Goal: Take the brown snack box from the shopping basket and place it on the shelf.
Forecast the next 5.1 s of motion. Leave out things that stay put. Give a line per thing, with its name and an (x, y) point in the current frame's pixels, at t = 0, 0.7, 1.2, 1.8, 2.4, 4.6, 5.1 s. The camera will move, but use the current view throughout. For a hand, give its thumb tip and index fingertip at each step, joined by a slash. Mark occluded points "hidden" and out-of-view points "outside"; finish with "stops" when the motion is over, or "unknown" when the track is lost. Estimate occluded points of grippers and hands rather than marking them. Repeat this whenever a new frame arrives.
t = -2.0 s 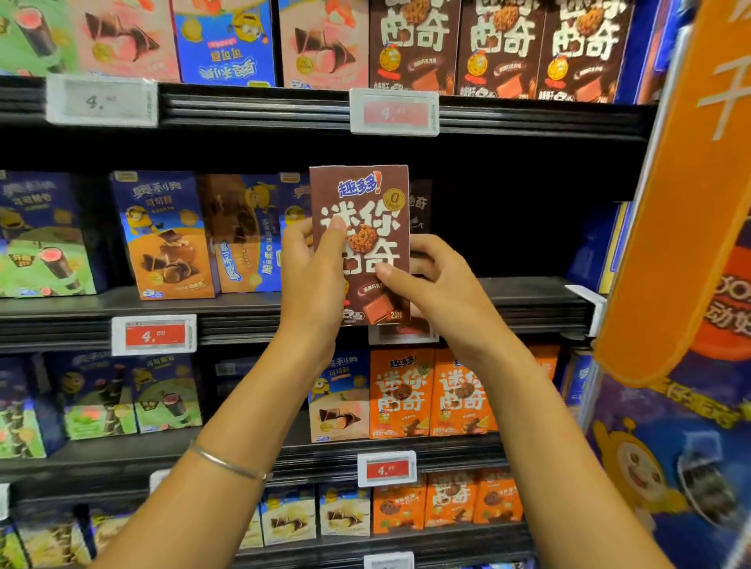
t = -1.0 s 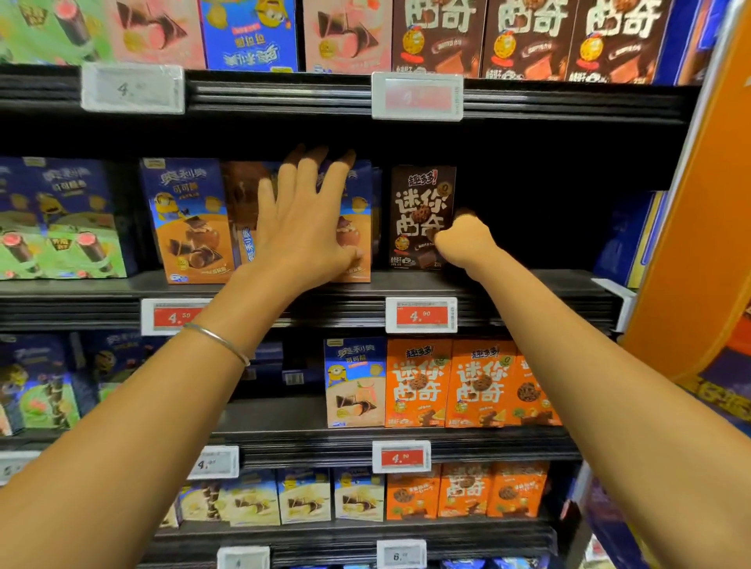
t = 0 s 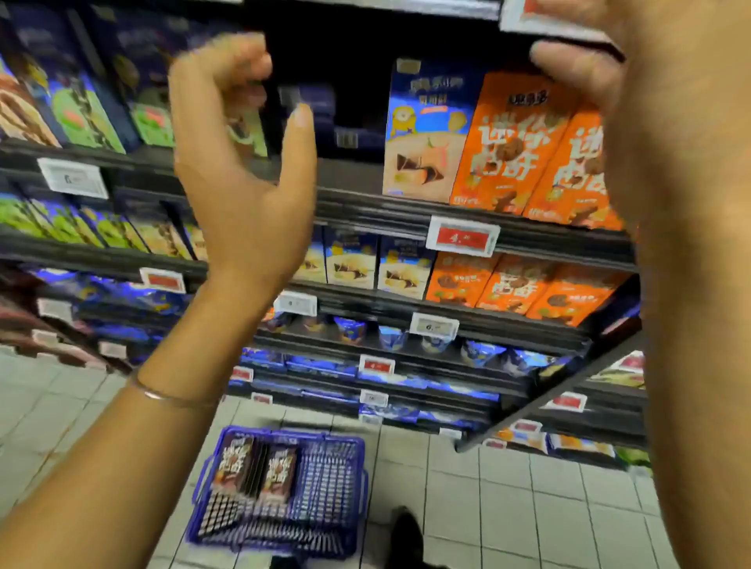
brown mini cookie box: (279, 472) (279, 472) (279, 475) (286, 474) (288, 475) hidden (192, 112)
left hand: (292, 108)/(262, 74) (257, 508)/(253, 504) (279, 474)/(267, 469) (291, 476)/(274, 469) (297, 478)/(279, 478) unknown
right hand: (536, 42)/(511, 56) (301, 510)/(300, 517) (282, 475)/(283, 479) (288, 473)/(285, 482) (289, 472)/(285, 481) unknown

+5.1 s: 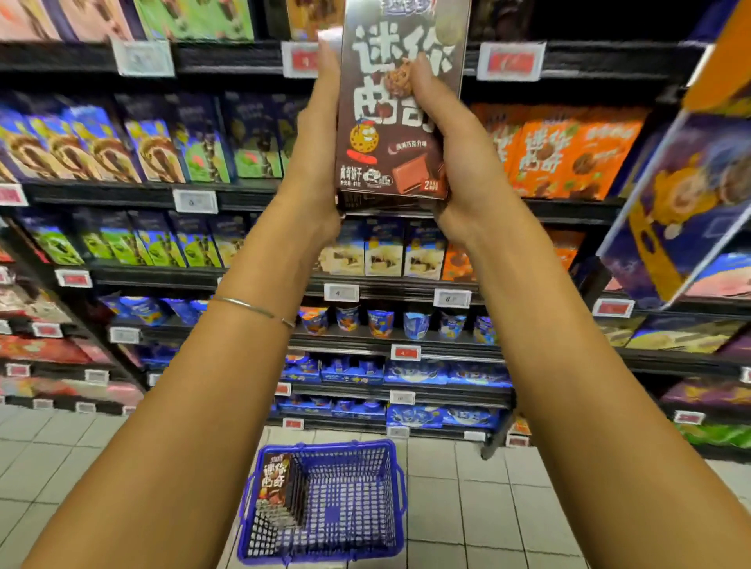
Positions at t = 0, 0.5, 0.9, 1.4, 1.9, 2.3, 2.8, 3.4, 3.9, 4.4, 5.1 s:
brown mini cookie box: (399, 91) outside outside outside outside outside hidden hidden hidden hidden hidden
right hand: (408, 79)/(384, 97) outside outside outside outside outside outside outside outside outside (563, 4)/(573, 1)

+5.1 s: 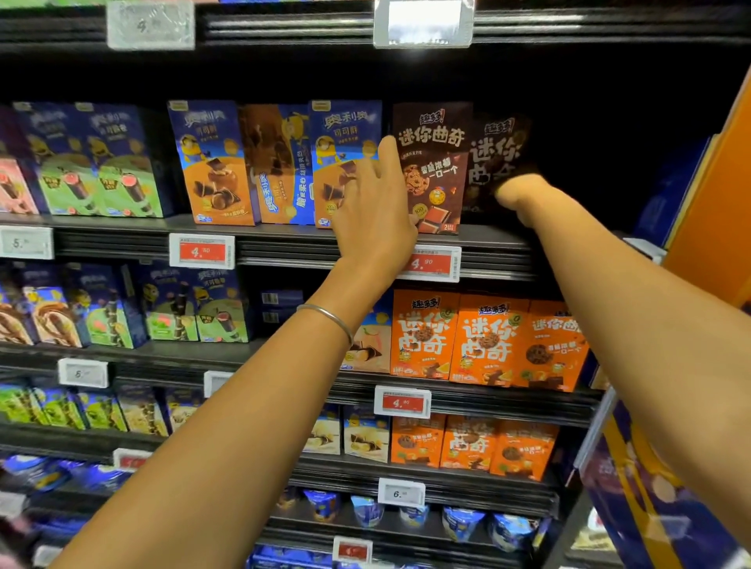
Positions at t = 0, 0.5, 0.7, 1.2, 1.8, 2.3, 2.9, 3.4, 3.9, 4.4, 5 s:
left hand: (415, 212)/(384, 138) (357, 232)/(343, 212) (268, 348)/(262, 336) outside outside outside outside outside outside outside outside
right hand: (495, 189)/(507, 183) (503, 192)/(507, 180) (408, 335)/(403, 327) outside outside outside outside outside outside outside outside

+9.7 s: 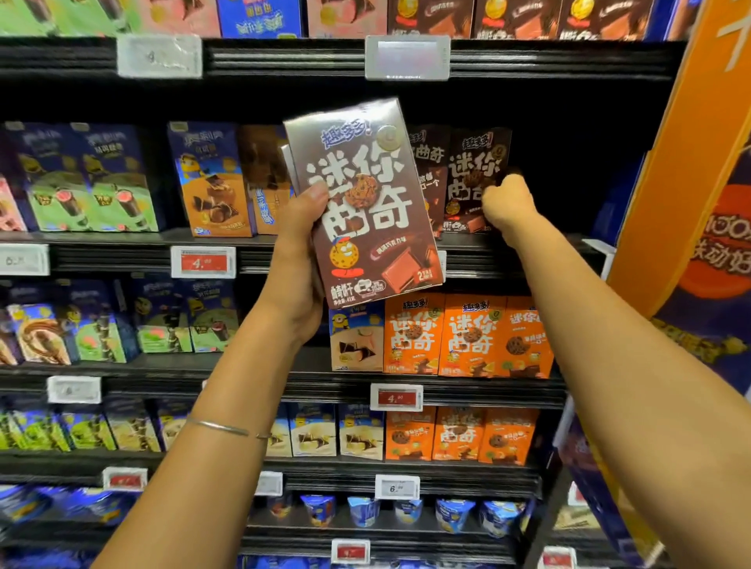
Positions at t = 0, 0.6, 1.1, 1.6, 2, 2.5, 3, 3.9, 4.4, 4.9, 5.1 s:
brown mini cookie box: (476, 180) (468, 193) hidden hidden hidden hidden hidden hidden hidden hidden hidden
brown mini cookie box: (364, 202) (383, 261) (471, 225) (487, 178) (479, 181) (476, 181) (476, 181) hidden hidden hidden hidden
brown mini cookie box: (278, 219) (303, 222) (342, 267) (324, 240) (337, 227) (404, 214) (536, 187) (552, 179) (538, 172) (537, 174) (549, 169)
brown mini cookie box: hidden hidden hidden hidden hidden (353, 163) (405, 182) (482, 183) stops
left hand: (331, 197)/(368, 194) (357, 233)/(342, 221) (328, 243)/(305, 230) (309, 220)/(305, 208) (323, 210)/(318, 197) (358, 171)/(380, 179) (384, 180)/(379, 174) (468, 174)/(447, 168) (466, 191)/(440, 167) (473, 201)/(445, 173) (473, 200)/(445, 174)
right hand: (490, 194)/(492, 189) (386, 254)/(397, 228) (466, 223)/(461, 220) (484, 171)/(516, 170) (475, 183)/(506, 177) (400, 226)/(429, 195) (517, 202)/(553, 184) (539, 192)/(579, 179) (534, 202)/(548, 198) (546, 185)/(554, 181) (576, 155)/(572, 159)

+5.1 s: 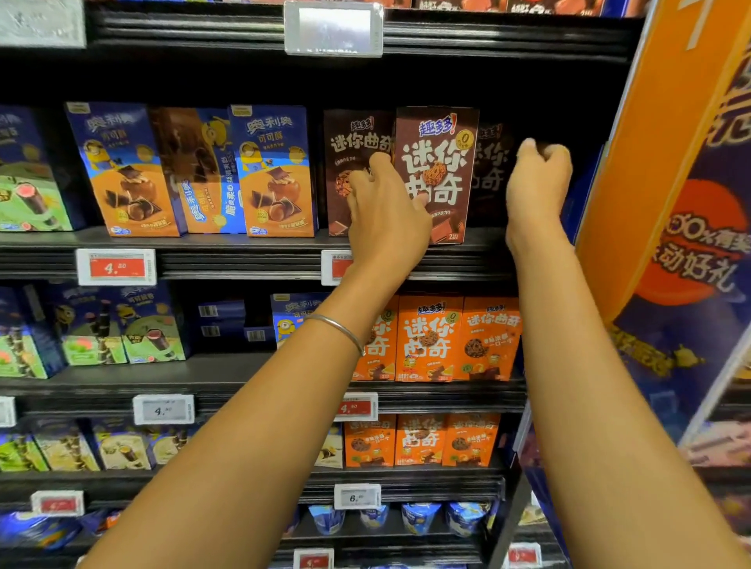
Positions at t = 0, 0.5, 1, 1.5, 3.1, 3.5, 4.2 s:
left hand: (423, 194)/(392, 165) (416, 208)/(374, 176) (213, 513)/(213, 478) outside outside outside outside
right hand: (533, 145)/(530, 150) (439, 195)/(468, 173) (311, 475)/(306, 459) outside outside outside outside

